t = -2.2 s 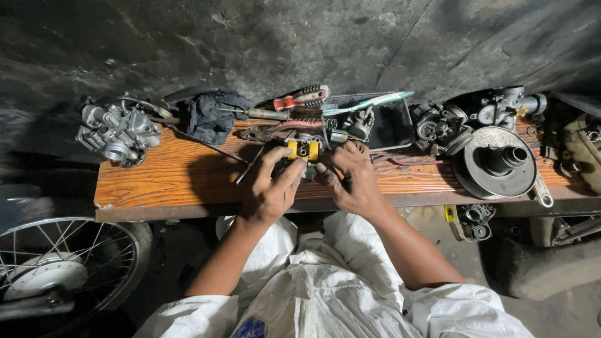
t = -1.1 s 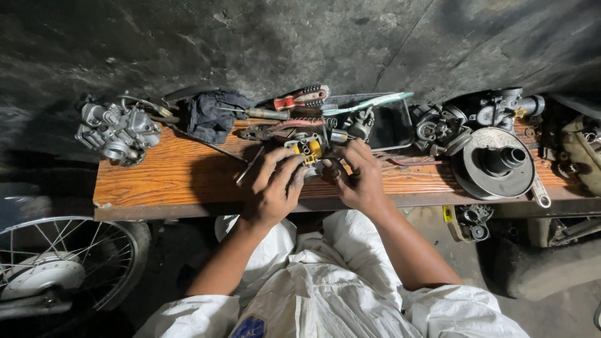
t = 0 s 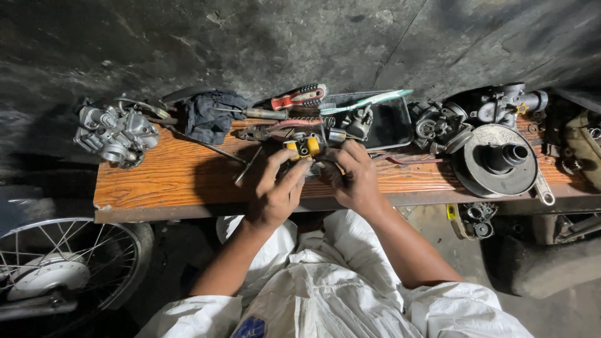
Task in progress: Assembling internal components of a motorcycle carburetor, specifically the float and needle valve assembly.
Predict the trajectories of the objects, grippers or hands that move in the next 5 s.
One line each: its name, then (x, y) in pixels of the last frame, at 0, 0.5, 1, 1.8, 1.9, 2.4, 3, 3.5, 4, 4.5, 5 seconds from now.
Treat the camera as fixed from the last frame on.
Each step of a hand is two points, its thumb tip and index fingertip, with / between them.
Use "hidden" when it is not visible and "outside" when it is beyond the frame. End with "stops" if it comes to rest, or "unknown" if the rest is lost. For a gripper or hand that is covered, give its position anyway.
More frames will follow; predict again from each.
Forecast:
left hand: (306, 167)/(313, 160) (303, 168)/(302, 160) (304, 168)/(301, 167) (302, 170)/(300, 169) (303, 168)/(301, 169) (306, 170)/(302, 165) (284, 165)/(288, 159) (289, 175)/(288, 166) (293, 178)/(289, 167) (283, 176)/(282, 164) (262, 174)/(267, 163)
right hand: (321, 162)/(322, 156) (323, 161)/(328, 157) (318, 163)/(320, 161) (314, 166)/(315, 169) (312, 167)/(316, 172) (322, 166)/(323, 158) (320, 176)/(320, 166) (321, 176)/(322, 168) (320, 176)/(320, 168) (328, 182)/(327, 163) (336, 181)/(334, 163)

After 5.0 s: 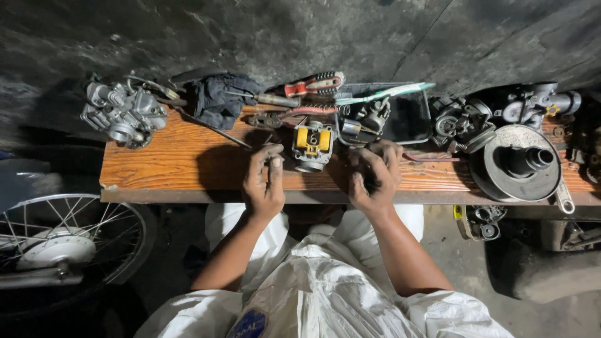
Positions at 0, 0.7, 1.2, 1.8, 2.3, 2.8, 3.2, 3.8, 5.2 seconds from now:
dark blue-grey rag: (222, 99) (222, 99) (222, 99) (222, 99) (225, 92) (211, 64) (233, 66) (353, 120) (339, 128)
left hand: (276, 160)/(282, 149) (273, 158)/(282, 153) (282, 160)/(292, 158) (238, 116)/(229, 101) (218, 109)/(214, 101) (208, 84)/(191, 67) (221, 93)/(206, 72) (333, 144)/(343, 122) (330, 168)/(305, 125)
right hand: (354, 173)/(352, 153) (358, 164)/(354, 151) (352, 172)/(352, 152) (341, 165)/(345, 150) (341, 165)/(346, 149) (343, 172)/(350, 146) (344, 170)/(351, 145) (353, 129)/(370, 100) (341, 127)/(344, 123)

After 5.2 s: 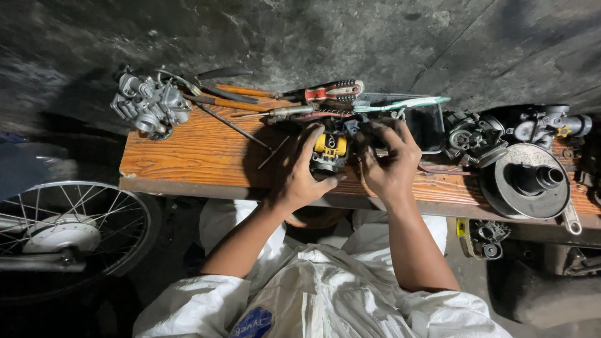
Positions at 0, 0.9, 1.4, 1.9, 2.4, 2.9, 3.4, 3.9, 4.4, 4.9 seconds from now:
carburetor body with yellow float: (330, 148) (329, 147) (330, 147) (332, 147) (326, 146) (323, 149) stops
dark blue-grey rag: (362, 134) (360, 152) (345, 158) (359, 157) (381, 143) (357, 136) (333, 141) (361, 158) (335, 143) (353, 159)
left hand: (346, 174)/(326, 131) (345, 170)/(327, 131) (339, 166)/(327, 129) (343, 170)/(330, 131) (324, 171)/(315, 126) (295, 151)/(295, 123) (329, 169)/(308, 130) stops
right hand: (363, 135)/(365, 131) (350, 167)/(346, 161) (340, 183)/(334, 171) (348, 178)/(345, 165) (381, 153)/(380, 146) (350, 138)/(360, 116) (335, 158)/(331, 144) (369, 175)/(358, 167) (341, 161)/(334, 133) (353, 168)/(346, 151)

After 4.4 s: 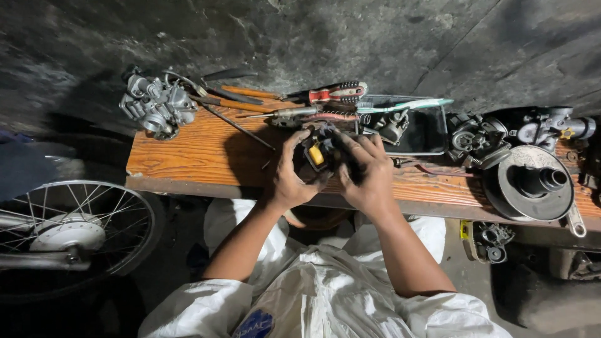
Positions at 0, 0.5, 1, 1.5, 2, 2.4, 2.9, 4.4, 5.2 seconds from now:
dark blue-grey rag: (336, 144) (354, 160) (320, 143) (334, 146) (343, 153) (347, 153) (342, 155) (348, 166) (357, 172)
left hand: (330, 172)/(310, 133) (331, 170)/(307, 130) (328, 174)/(306, 136) (330, 173)/(310, 134) (330, 172)/(311, 136) (331, 173)/(313, 135) (335, 173)/(315, 137) (339, 179)/(318, 138) (341, 179)/(324, 140)
right hand: (342, 162)/(335, 134) (354, 169)/(347, 152) (322, 158)/(313, 134) (341, 165)/(337, 147) (345, 164)/(337, 151) (351, 171)/(346, 162) (343, 174)/(336, 162) (346, 185)/(340, 168) (356, 173)/(347, 166)

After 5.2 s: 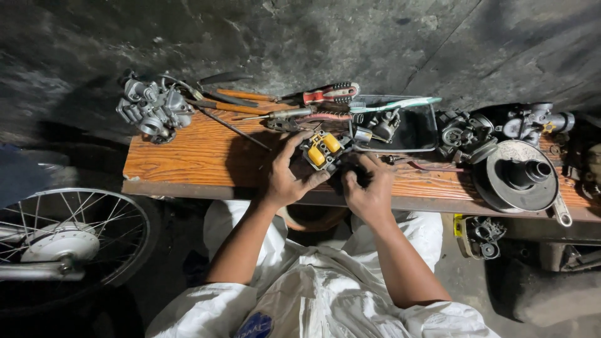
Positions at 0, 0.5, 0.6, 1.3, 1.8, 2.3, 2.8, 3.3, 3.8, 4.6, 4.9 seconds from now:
dark blue-grey rag: (353, 171) (343, 169) (346, 174) (350, 177) (346, 170) (366, 160) (361, 148) (324, 148) (261, 108) (248, 116) (248, 116)
left hand: (337, 178)/(320, 140) (327, 179)/(317, 140) (330, 179)/(317, 140) (329, 176)/(315, 140) (331, 177)/(315, 140) (331, 177)/(315, 140) (329, 177)/(312, 136) (335, 163)/(322, 133) (258, 110)/(260, 91) (298, 107)/(300, 82) (341, 83)/(348, 67)
right hand: (352, 172)/(343, 165) (332, 183)/(328, 171) (335, 175)/(330, 171) (351, 166)/(350, 171) (336, 182)/(335, 176) (367, 160)/(368, 154) (374, 147)/(374, 142) (328, 155)/(323, 146) (388, 126)/(391, 115) (377, 147)/(382, 131) (375, 144)/(382, 130)

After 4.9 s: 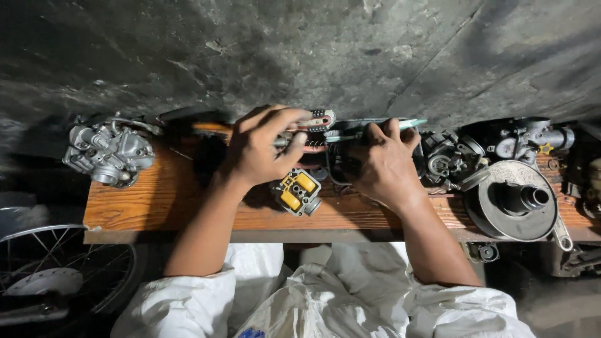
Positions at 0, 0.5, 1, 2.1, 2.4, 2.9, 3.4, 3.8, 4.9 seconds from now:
left hand: (305, 134)/(311, 117) (305, 130)/(310, 124) (309, 132)/(317, 128) (309, 132)/(313, 130) (308, 131)/(314, 128) (308, 130)/(314, 128) (308, 130)/(314, 128) (308, 130)/(313, 131) (335, 128)/(339, 120)
right hand: (353, 180)/(360, 164) (369, 178)/(374, 164) (354, 183)/(352, 163) (343, 182)/(351, 170) (344, 177)/(353, 170) (345, 181)/(352, 170) (345, 179)/(354, 168) (351, 177)/(350, 162) (382, 133)/(391, 123)

